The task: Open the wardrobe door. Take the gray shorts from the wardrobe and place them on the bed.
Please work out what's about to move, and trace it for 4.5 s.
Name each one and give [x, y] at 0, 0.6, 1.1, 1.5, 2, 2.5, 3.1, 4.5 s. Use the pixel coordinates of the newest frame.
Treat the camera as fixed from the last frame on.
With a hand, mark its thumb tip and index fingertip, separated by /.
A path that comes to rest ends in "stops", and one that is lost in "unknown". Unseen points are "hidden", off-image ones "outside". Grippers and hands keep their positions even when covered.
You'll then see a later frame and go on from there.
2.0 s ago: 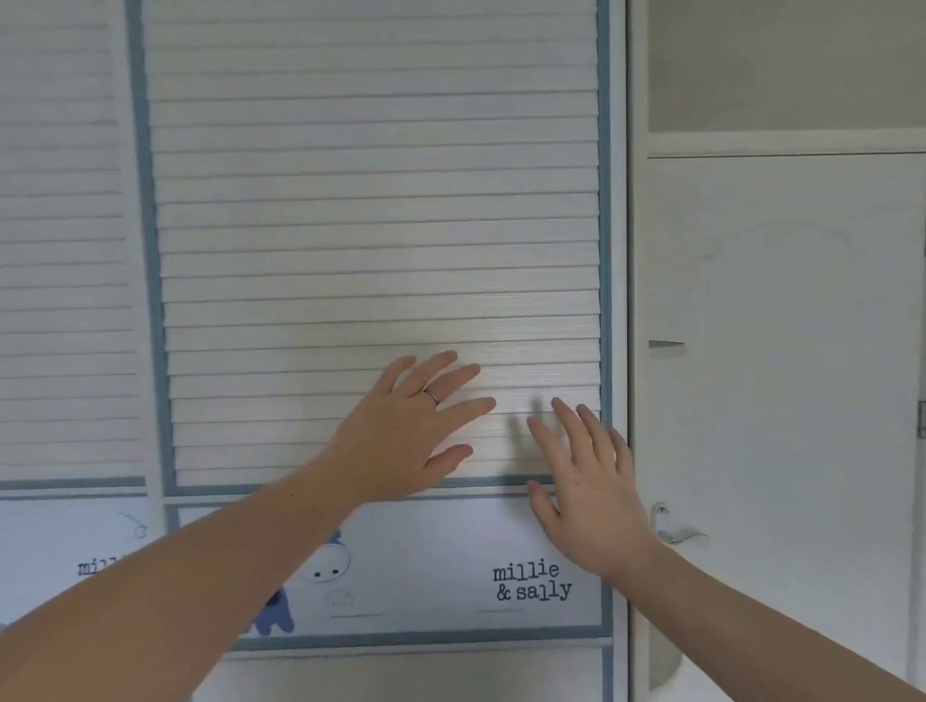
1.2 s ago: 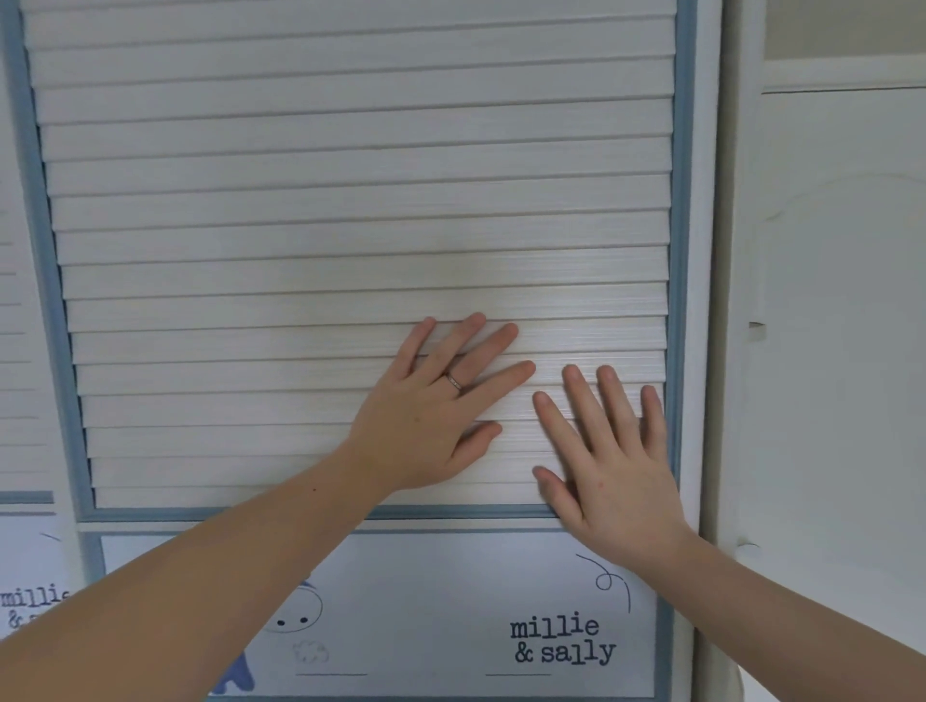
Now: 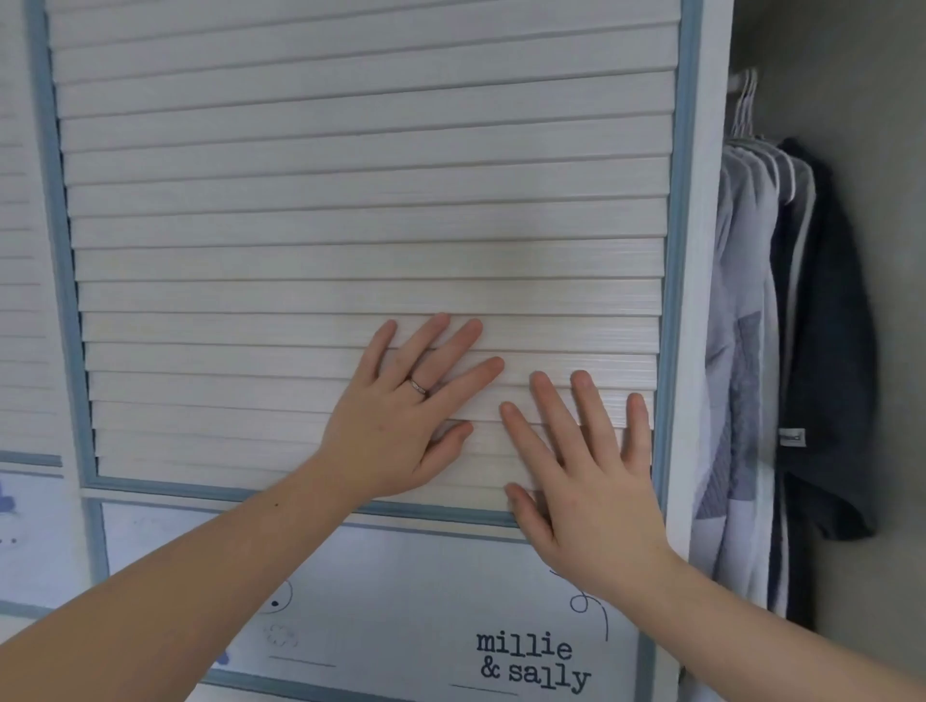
white louvered sliding wardrobe door: [369, 333] [248, 343] [174, 351] [120, 352] [86, 358] [41, 342] [41, 342] hidden
gray denim shorts on a hanger: hidden [555, 395] [555, 395] [555, 395] [555, 395] [555, 395] [555, 395] [574, 345]
left hand: [466, 407]/[486, 348] [323, 402]/[327, 344] [218, 406]/[195, 346] [134, 409]/[94, 362] [92, 408]/[49, 366] [92, 385]/[55, 335] [574, 269]/[567, 201] [580, 251]/[585, 240]
right hand: [518, 473]/[518, 399] [379, 489]/[367, 415] [269, 487]/[267, 416] [196, 485]/[195, 416] [151, 481]/[154, 410] [160, 470]/[152, 399] [648, 281]/[645, 214] [593, 157]/[577, 167]

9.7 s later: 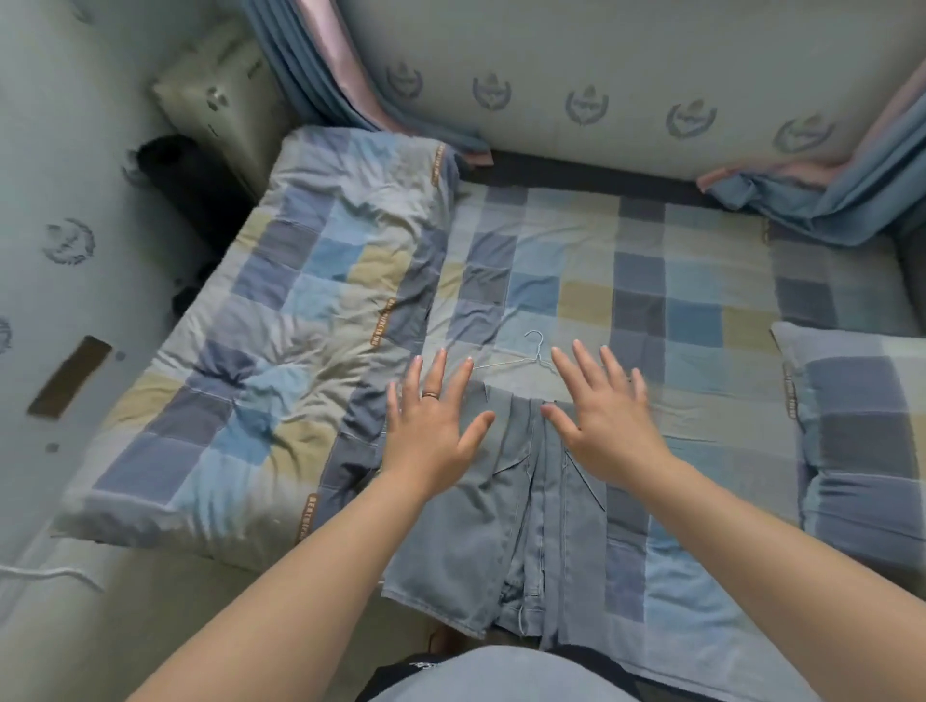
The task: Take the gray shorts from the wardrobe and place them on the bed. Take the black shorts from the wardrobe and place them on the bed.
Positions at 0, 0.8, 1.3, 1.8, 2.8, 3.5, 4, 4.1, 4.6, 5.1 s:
left hand: [487, 406]/[465, 354] outside unknown
right hand: [547, 399]/[558, 343] outside unknown

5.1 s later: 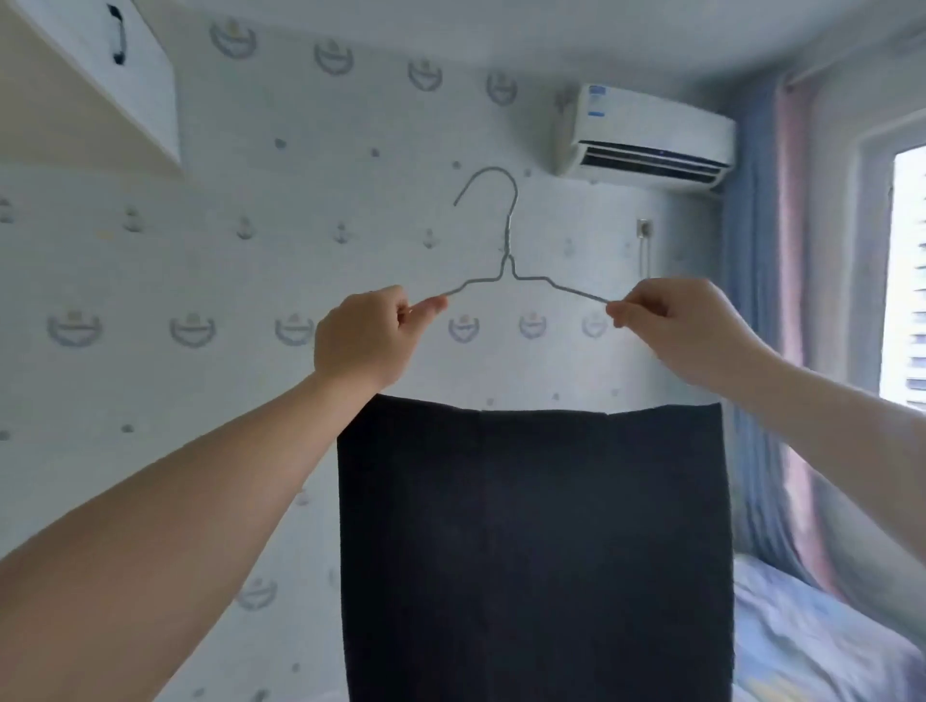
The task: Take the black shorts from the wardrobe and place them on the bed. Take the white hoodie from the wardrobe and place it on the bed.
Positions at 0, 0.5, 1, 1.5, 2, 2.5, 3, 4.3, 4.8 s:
black shorts on a hanger: [535, 557] outside outside outside outside outside outside outside hidden
left hand: [437, 291]/[392, 329] [757, 519]/[707, 527] [840, 690]/[782, 681] outside outside outside outside outside outside
right hand: [605, 301]/[617, 329] outside outside outside outside outside outside outside outside

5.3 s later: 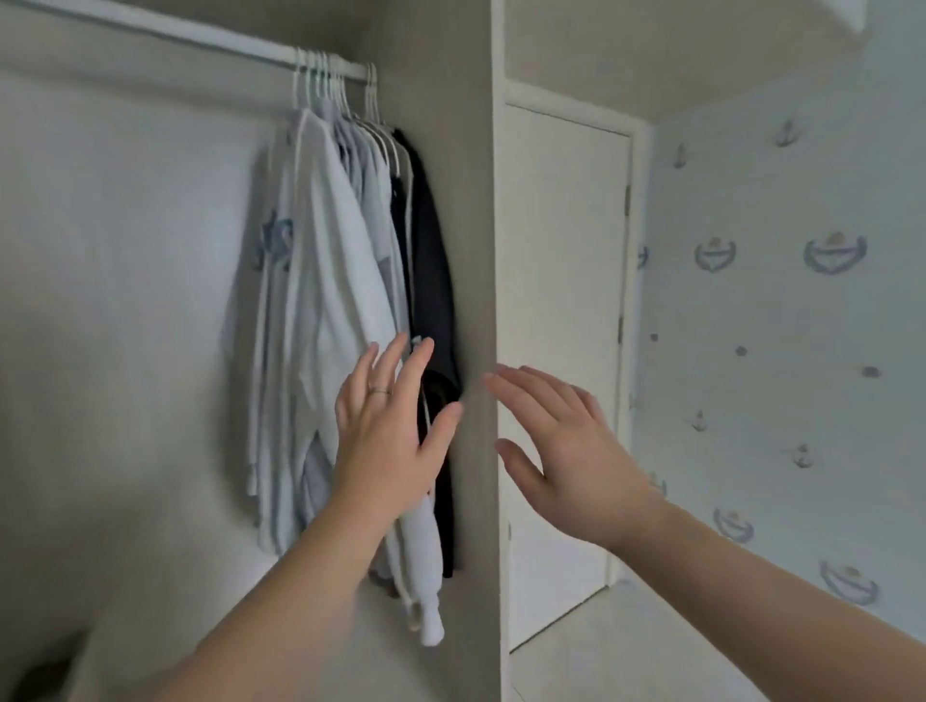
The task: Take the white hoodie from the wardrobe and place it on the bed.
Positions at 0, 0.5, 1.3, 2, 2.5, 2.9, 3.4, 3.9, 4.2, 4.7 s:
white hoodie with blue letters on a hanger: [333, 333] [333, 333] [351, 267] [341, 268] [325, 255] [364, 249] [653, 236] outside outside outside
left hand: [452, 401]/[427, 343] [304, 236]/[280, 195] [305, 177]/[291, 164] [286, 184]/[274, 169] [262, 158]/[251, 129] [270, 99]/[246, 64] [523, 1]/outside outside outside outside
right hand: [504, 443]/[489, 380] [343, 189]/[321, 141] [315, 118]/[317, 124] [289, 125]/[292, 135] [292, 67]/[305, 76] [355, 34]/[378, 43] outside outside outside outside

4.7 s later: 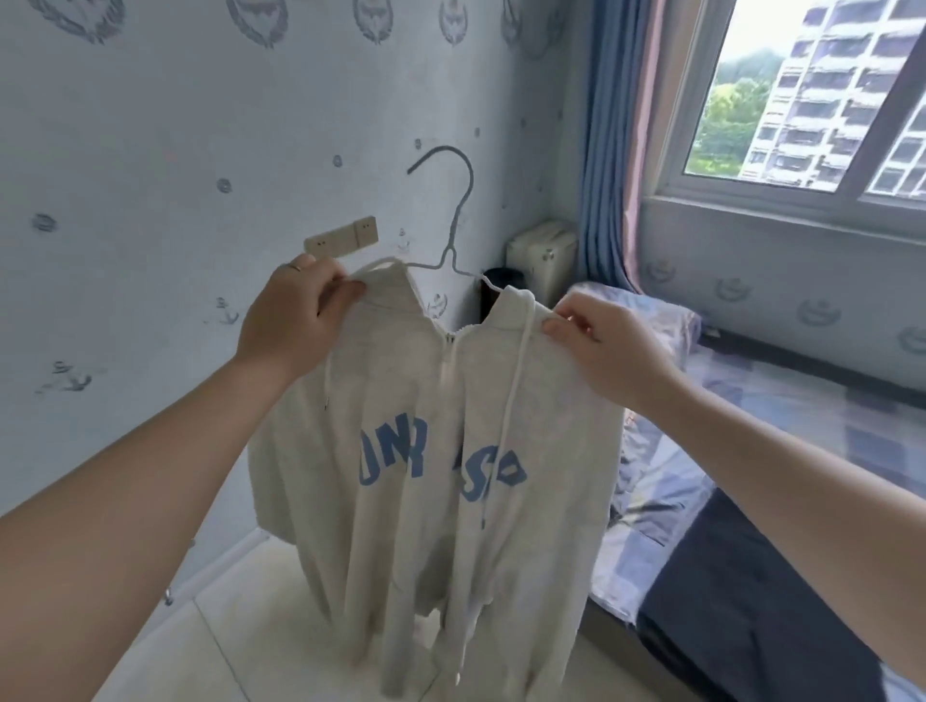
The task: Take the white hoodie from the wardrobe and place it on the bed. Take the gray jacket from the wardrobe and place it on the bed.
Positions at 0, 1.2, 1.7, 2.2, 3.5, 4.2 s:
white hoodie with blue letters on a hanger: [441, 478] [528, 352] [537, 380] [544, 381] [544, 381] hidden
left hand: [357, 282]/[344, 300] [520, 305]/[515, 311] [531, 334]/[526, 339] [542, 363]/[540, 355] [710, 481]/[757, 472] unknown
right hand: [548, 320]/[555, 333] [595, 333]/[596, 337] [597, 356]/[597, 362] [576, 372]/[586, 365] [727, 531]/[792, 559] unknown

